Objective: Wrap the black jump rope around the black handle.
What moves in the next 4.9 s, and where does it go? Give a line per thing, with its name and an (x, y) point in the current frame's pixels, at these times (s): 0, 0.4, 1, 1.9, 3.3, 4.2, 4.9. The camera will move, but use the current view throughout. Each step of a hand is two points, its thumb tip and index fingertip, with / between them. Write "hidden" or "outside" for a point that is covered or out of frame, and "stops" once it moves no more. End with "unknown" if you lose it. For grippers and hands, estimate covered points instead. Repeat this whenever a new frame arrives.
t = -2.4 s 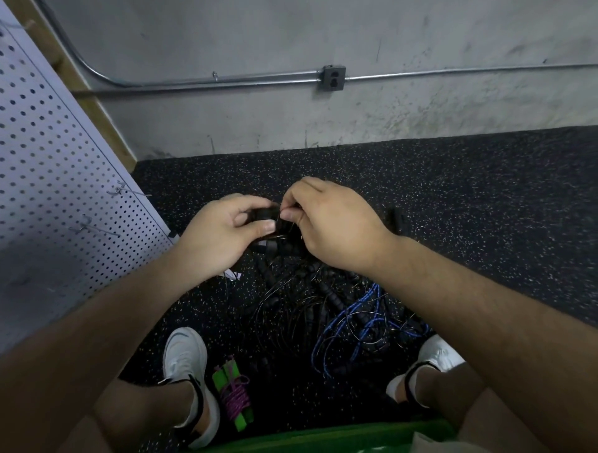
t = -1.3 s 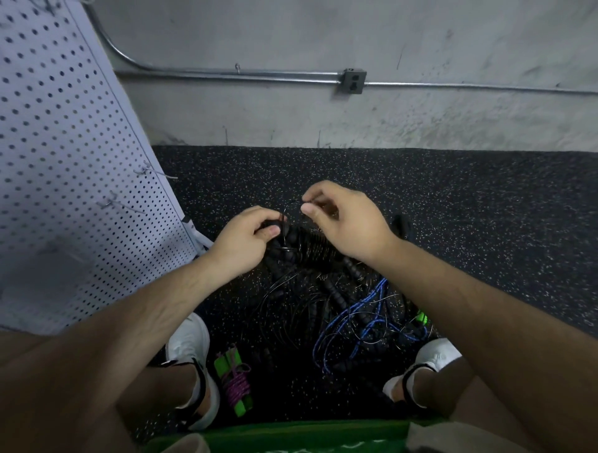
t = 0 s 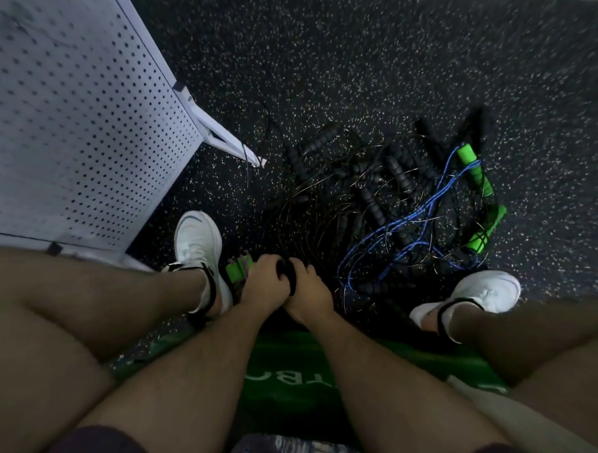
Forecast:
black jump rope with foam handles: (286, 276) (266, 286) (271, 281) (271, 281) hidden hidden hidden
black jump rope with foam handles: (344, 229) (344, 229) (362, 241) (370, 230) (440, 77) (473, 22) (467, 18)
left hand: (283, 276)/(285, 276) (260, 278)/(259, 266) (347, 262)/(346, 268) (352, 227)/(354, 229) outside outside outside
right hand: (280, 290)/(292, 259) (261, 299)/(266, 265) (352, 273)/(355, 268) (359, 242)/(355, 227) (487, 21)/(513, 51) outside (462, 21)/(471, 33)

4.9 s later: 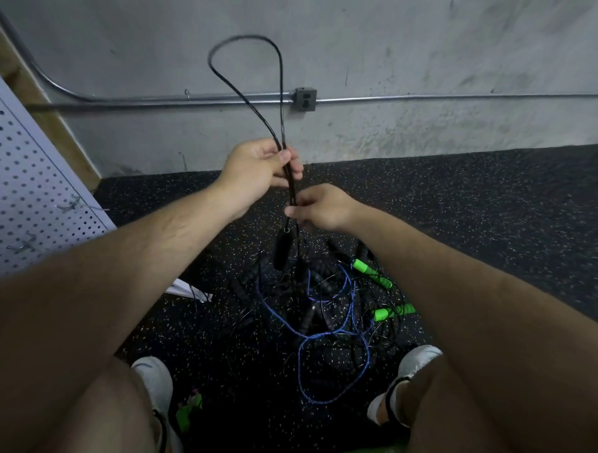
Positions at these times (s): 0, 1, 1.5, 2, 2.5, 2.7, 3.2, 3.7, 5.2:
black jump rope with foam handles: (286, 210) (276, 196) (236, 191) (276, 227) (274, 216) (267, 211) (260, 219) (273, 224) (269, 204)
left hand: (283, 152)/(292, 155) (286, 142)/(291, 152) (228, 132)/(241, 140) (295, 218)/(302, 216) (282, 172)/(291, 177) (273, 160)/(282, 164) (269, 180)/(276, 181) (281, 183)/(289, 188) (278, 149)/(286, 151)
right hand: (287, 209)/(292, 214) (294, 202)/(291, 197) (298, 178)/(293, 187) (317, 116)/(308, 124) (296, 187)/(296, 186) (282, 237)/(280, 237) (295, 154)/(289, 161) (301, 187)/(298, 192) (281, 195)/(284, 188)

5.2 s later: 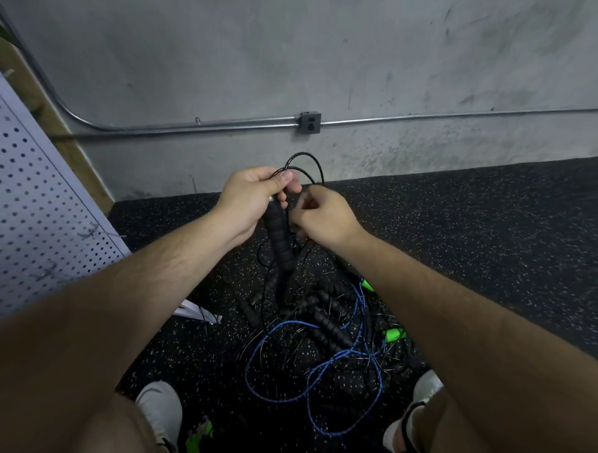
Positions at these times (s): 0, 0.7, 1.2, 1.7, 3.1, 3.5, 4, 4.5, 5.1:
black jump rope with foam handles: (280, 229) (275, 229) (272, 232) (261, 235) (279, 227) (278, 256) (281, 234) (276, 257) (275, 233)
left hand: (288, 177)/(296, 178) (278, 175)/(287, 176) (279, 175)/(287, 177) (262, 174)/(268, 174) (282, 165)/(292, 170) (296, 225)/(302, 225) (287, 177)/(295, 177) (296, 219)/(300, 220) (275, 169)/(284, 172)
right hand: (292, 220)/(295, 213) (302, 254)/(294, 248) (282, 251)/(285, 250) (297, 209)/(301, 226) (293, 242)/(292, 250) (305, 152)/(301, 165) (295, 247)/(294, 251) (296, 138)/(293, 152) (286, 220)/(289, 230)

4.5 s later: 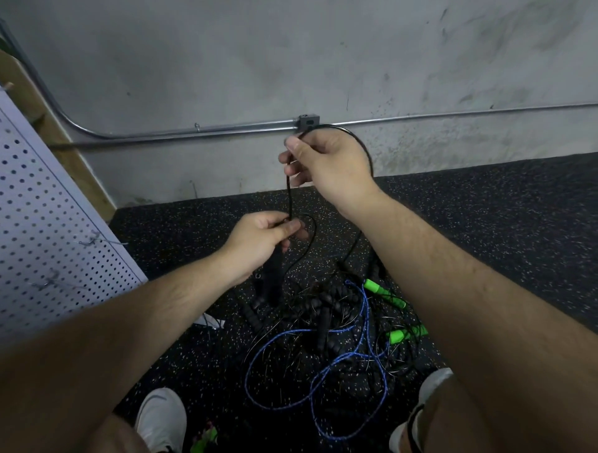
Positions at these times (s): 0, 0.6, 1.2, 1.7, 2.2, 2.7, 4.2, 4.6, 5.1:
black jump rope with foam handles: (277, 262) (275, 237) (287, 254) (276, 221) (267, 239) (263, 242) (189, 201) (219, 231) (256, 232)
left hand: (296, 224)/(300, 224) (273, 174)/(283, 177) (291, 207)/(299, 212) (262, 177)/(273, 182) (238, 220)/(236, 211) (249, 257)/(246, 227) (188, 225)/(188, 174) (216, 251)/(219, 202) (255, 255)/(250, 199)
right hand: (294, 143)/(291, 157) (286, 225)/(289, 235) (303, 173)/(304, 196) (254, 263)/(294, 196) (286, 265)/(282, 216) (277, 265)/(277, 211) (189, 240)/(201, 256) (239, 225)/(268, 243) (271, 233)/(291, 231)

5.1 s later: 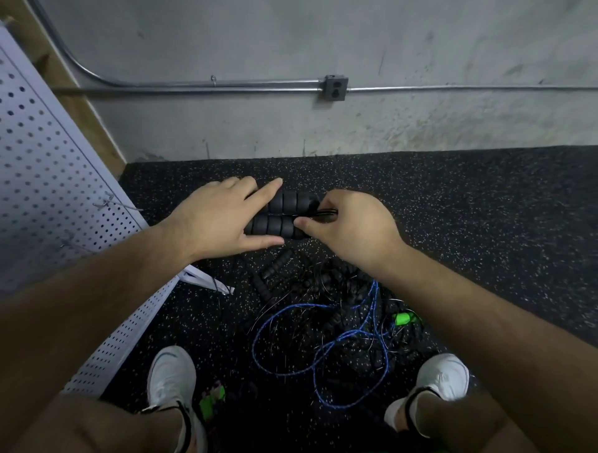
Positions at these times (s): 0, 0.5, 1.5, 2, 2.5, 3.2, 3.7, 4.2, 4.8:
black jump rope with foam handles: (282, 214) (285, 251) (273, 221) (272, 247) (305, 259) (259, 233) (309, 275) (295, 222) (271, 242)
left hand: (280, 239)/(277, 175) (283, 270)/(282, 226) (272, 244)/(262, 198) (271, 266)/(271, 220) (305, 292)/(300, 233) (255, 256)/(246, 208) (304, 300)/(305, 246) (286, 247)/(281, 192) (259, 263)/(269, 220)
right hand: (299, 217)/(320, 216) (327, 246)/(320, 245) (284, 270)/(298, 286) (303, 230)/(309, 234) (317, 217)/(316, 225) (286, 260)/(296, 276) (323, 221)/(327, 221) (290, 259)/(300, 280) (308, 242)/(316, 255)

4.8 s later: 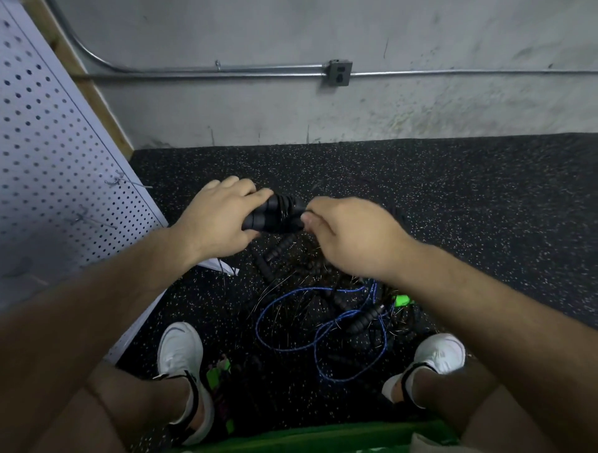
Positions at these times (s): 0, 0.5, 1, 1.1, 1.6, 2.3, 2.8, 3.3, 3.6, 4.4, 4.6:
black jump rope with foam handles: (273, 214) (316, 231) (272, 165) (261, 166) (276, 213) (308, 192) (276, 144) (295, 166) (296, 173) (263, 182) (266, 203)
left hand: (262, 235)/(271, 195) (306, 258)/(316, 206) (269, 193)/(256, 138) (259, 190)/(246, 136) (269, 235)/(283, 189) (308, 220)/(301, 157) (277, 177)/(268, 118) (291, 198)/(285, 135) (295, 206)/(299, 157) (251, 206)/(252, 155) (258, 224)/(268, 177)
right hand: (307, 210)/(315, 223) (326, 211)/(329, 211) (281, 243)/(279, 256) (278, 255)/(277, 267) (302, 210)/(306, 216) (304, 218)/(309, 238) (305, 260)/(298, 281) (328, 212)/(314, 173) (283, 204)/(284, 178) (264, 235)/(273, 248) (280, 221)/(287, 228)

